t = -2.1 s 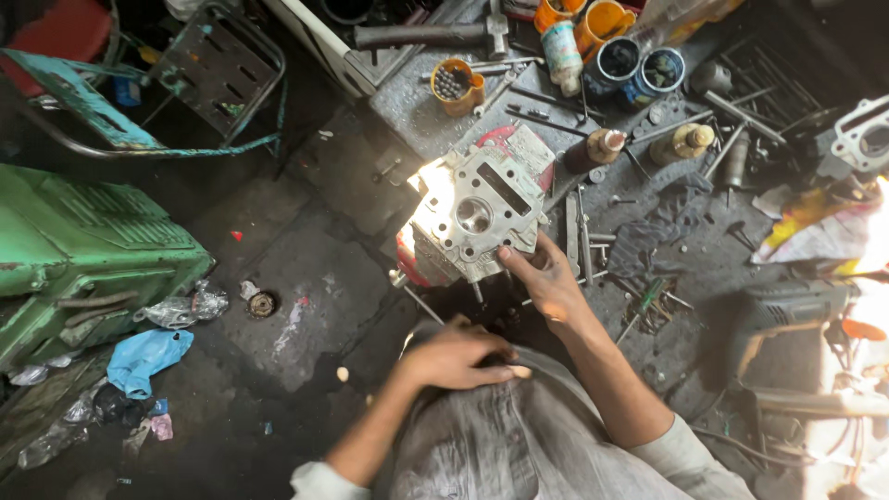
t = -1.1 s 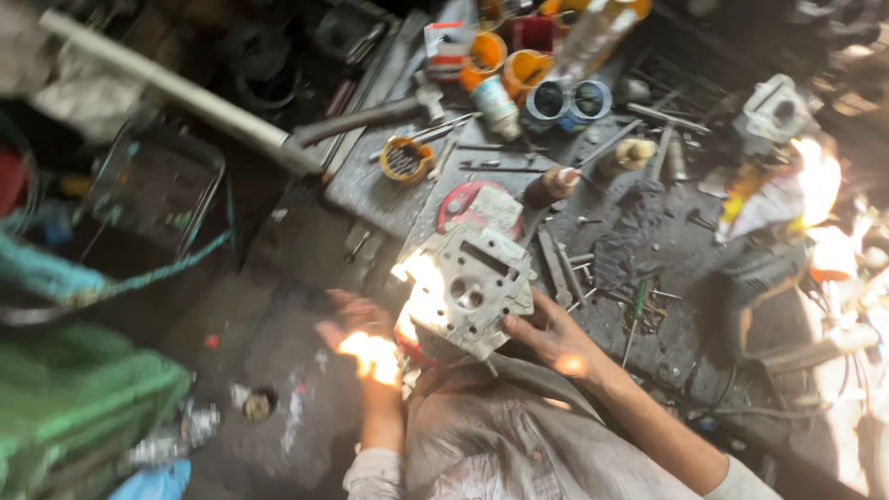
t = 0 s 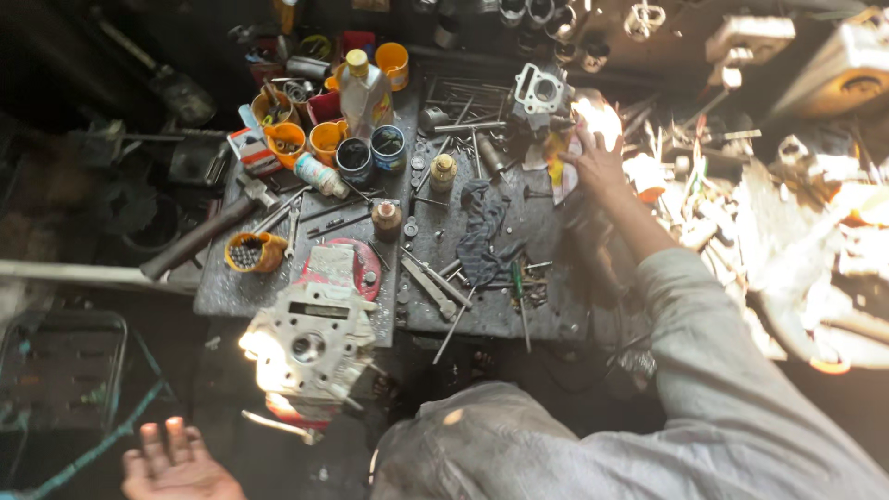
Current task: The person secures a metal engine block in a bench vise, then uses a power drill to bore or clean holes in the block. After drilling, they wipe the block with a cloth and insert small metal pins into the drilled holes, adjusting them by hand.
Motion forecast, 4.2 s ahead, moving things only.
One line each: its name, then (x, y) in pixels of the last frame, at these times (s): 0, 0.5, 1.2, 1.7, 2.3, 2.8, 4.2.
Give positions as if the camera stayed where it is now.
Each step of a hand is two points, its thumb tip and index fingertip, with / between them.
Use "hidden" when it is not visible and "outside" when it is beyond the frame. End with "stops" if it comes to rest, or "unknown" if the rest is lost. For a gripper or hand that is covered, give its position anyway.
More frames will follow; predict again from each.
white cloth with red and yellow print: (572, 146) (578, 153) (564, 325) (553, 405) (443, 360) (359, 323) (358, 269)
left hand: (116, 454)/(121, 437) outside/(206, 468) (561, 388)/(525, 334) (498, 387)/(491, 380) (504, 392)/(493, 371) (461, 370)/(462, 358) (439, 375)/(463, 356)
right hand: (576, 168)/(549, 146) (590, 156)/(558, 140) (599, 336)/(592, 313) (596, 413)/(585, 399) (471, 406)/(431, 354) (352, 373)/(324, 355) (355, 293)/(353, 269)

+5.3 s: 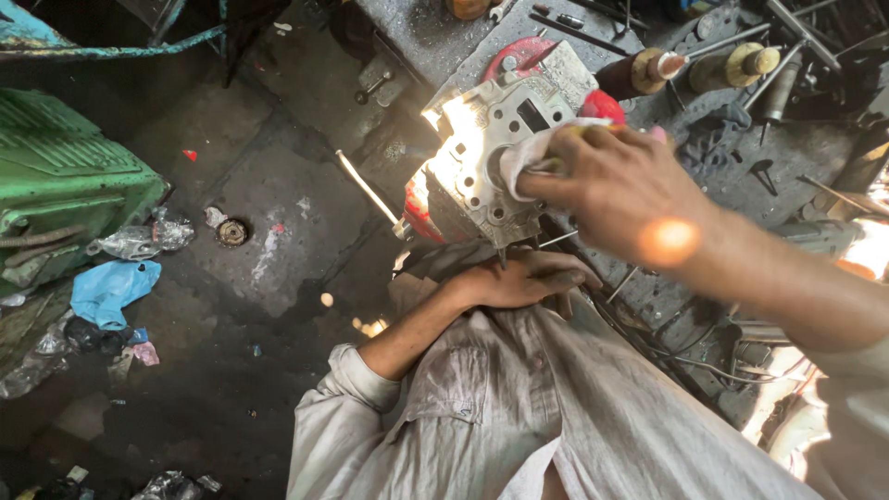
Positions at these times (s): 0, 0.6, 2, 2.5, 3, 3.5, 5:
white cloth with red and yellow print: (545, 156) (599, 232) (569, 139) (589, 270) (607, 284) (561, 244) (608, 275)
left hand: (575, 284)/(587, 286) (542, 262)/(550, 257) (524, 325)/(526, 298) (426, 286)/(434, 267) (524, 316)/(525, 295) (555, 303)/(561, 289) (584, 284)/(589, 255)
right hand: (582, 202)/(526, 188) (537, 187)/(516, 182) (514, 209)/(499, 158) (614, 319)/(592, 296) (707, 292)/(678, 276) (543, 199)/(539, 185) (682, 256)/(682, 252)

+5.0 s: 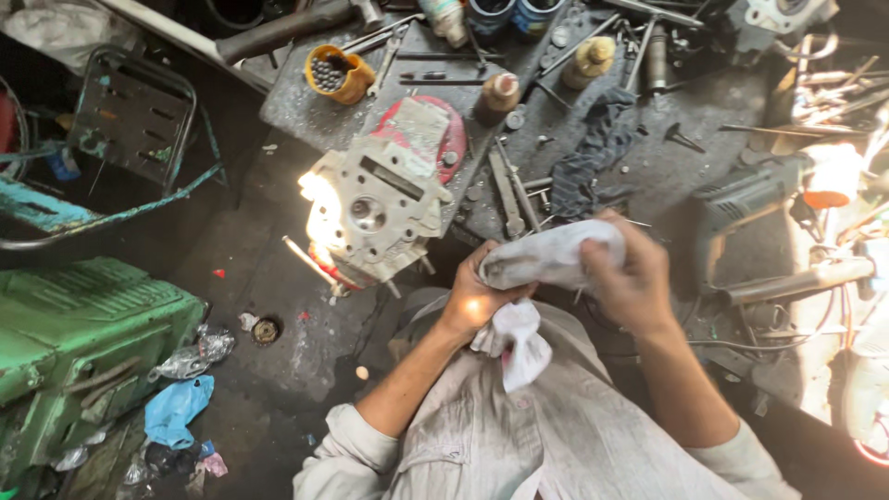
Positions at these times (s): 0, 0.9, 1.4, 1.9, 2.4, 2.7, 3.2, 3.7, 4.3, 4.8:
white cloth with red and yellow print: (542, 278) (655, 213) (642, 210) stops
left hand: (525, 293)/(521, 265) (542, 305)/(535, 239) (519, 318)/(529, 254) (506, 312)/(519, 262) (533, 296)/(524, 252) (526, 286)/(530, 242) (529, 278)/(546, 232) (528, 279)/(531, 227) (538, 283)/(526, 226) (538, 291)/(528, 224)
right hand: (581, 241)/(581, 237) (719, 241)/(745, 214) (607, 235)/(605, 218) (560, 276)/(557, 259) (555, 286)/(567, 254) (550, 282)/(562, 237) (550, 276)/(570, 225) (561, 272)/(583, 220) (548, 278)/(575, 242) (542, 286)/(571, 254)

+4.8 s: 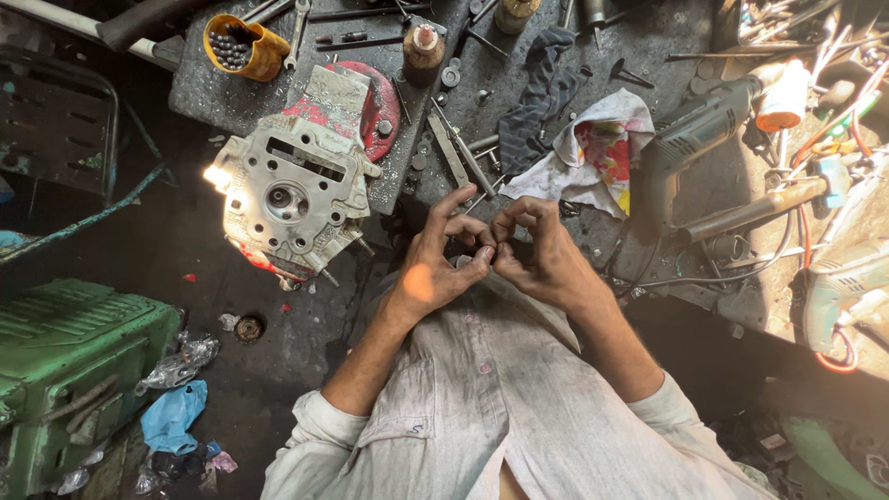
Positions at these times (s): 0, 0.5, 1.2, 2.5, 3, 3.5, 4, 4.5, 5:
small metal engine valve: outside outside outside outside outside outside outside outside (449, 112)
left hand: (490, 254)/(469, 186) (487, 262)/(475, 187) (488, 254)/(476, 190) (464, 236)/(459, 206) (457, 239)/(466, 216) (449, 243)/(455, 219) (472, 239)/(475, 216) (431, 247)/(431, 227) (427, 269)/(425, 253)
right hand: (494, 248)/(516, 212) (494, 253)/(515, 225) (503, 244)/(528, 218) (502, 212)/(522, 193) (478, 220)/(489, 195) (461, 234)/(466, 219) (512, 122)/(506, 106) outside outside

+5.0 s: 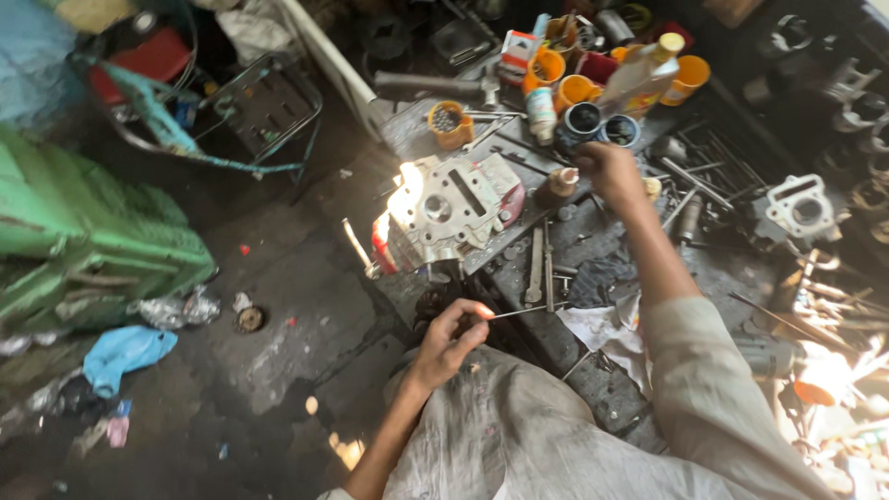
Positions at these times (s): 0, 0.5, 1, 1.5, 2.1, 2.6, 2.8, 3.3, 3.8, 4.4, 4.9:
small metal engine valve: (555, 240) (552, 325) (526, 327) (682, 211) (592, 172) hidden hidden hidden (607, 190) (571, 270) (564, 292)
left hand: (482, 329)/(486, 318) (532, 330)/(535, 306) (536, 327)/(533, 311) (485, 318)/(489, 307) (461, 237)/(451, 214) (453, 234)/(448, 223) (451, 238)/(449, 230) (454, 251)/(452, 244) (454, 248)/(457, 244) (538, 269)/(529, 239) (560, 288)/(550, 274)
right hand: (569, 154)/(566, 145) (569, 334)/(569, 327) (542, 352)/(546, 334) (667, 234)/(668, 231) (591, 165)/(591, 157) (569, 156)/(566, 150) (596, 172)/(594, 171) (600, 182)/(602, 186) (610, 189)/(623, 168) (604, 256)/(596, 239) (602, 296)/(606, 268)

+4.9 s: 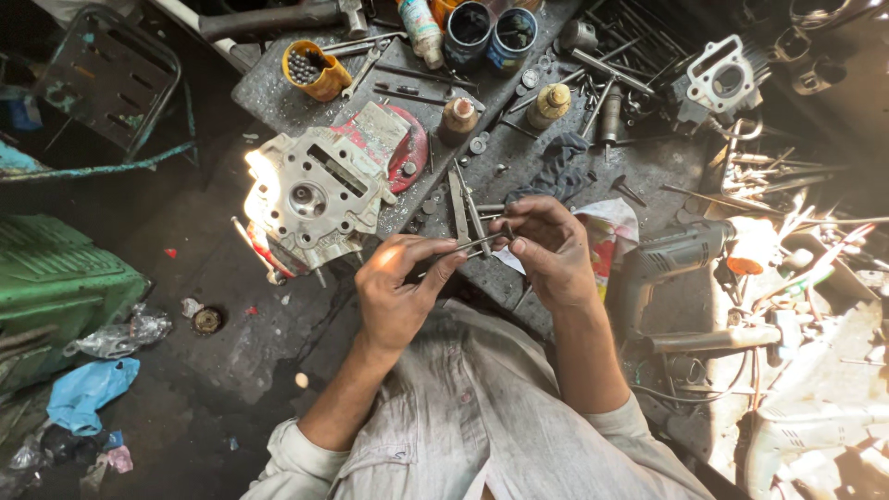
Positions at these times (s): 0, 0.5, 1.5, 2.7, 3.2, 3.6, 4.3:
small metal engine valve: (485, 239) (414, 252) (331, 205) hidden hidden (300, 200) (300, 200)
left hand: (463, 256)/(448, 244) (410, 264)/(398, 250) (346, 267)/(373, 244) (382, 296)/(388, 284) (339, 282)/(353, 246) (319, 281)/(339, 257) (304, 273)/(336, 248)
right hand: (516, 245)/(516, 210) (428, 264)/(429, 240) (334, 205)/(325, 191) (354, 231)/(324, 212) (316, 228)/(283, 202) (361, 75)/(363, 34) (523, 106)/(524, 91)

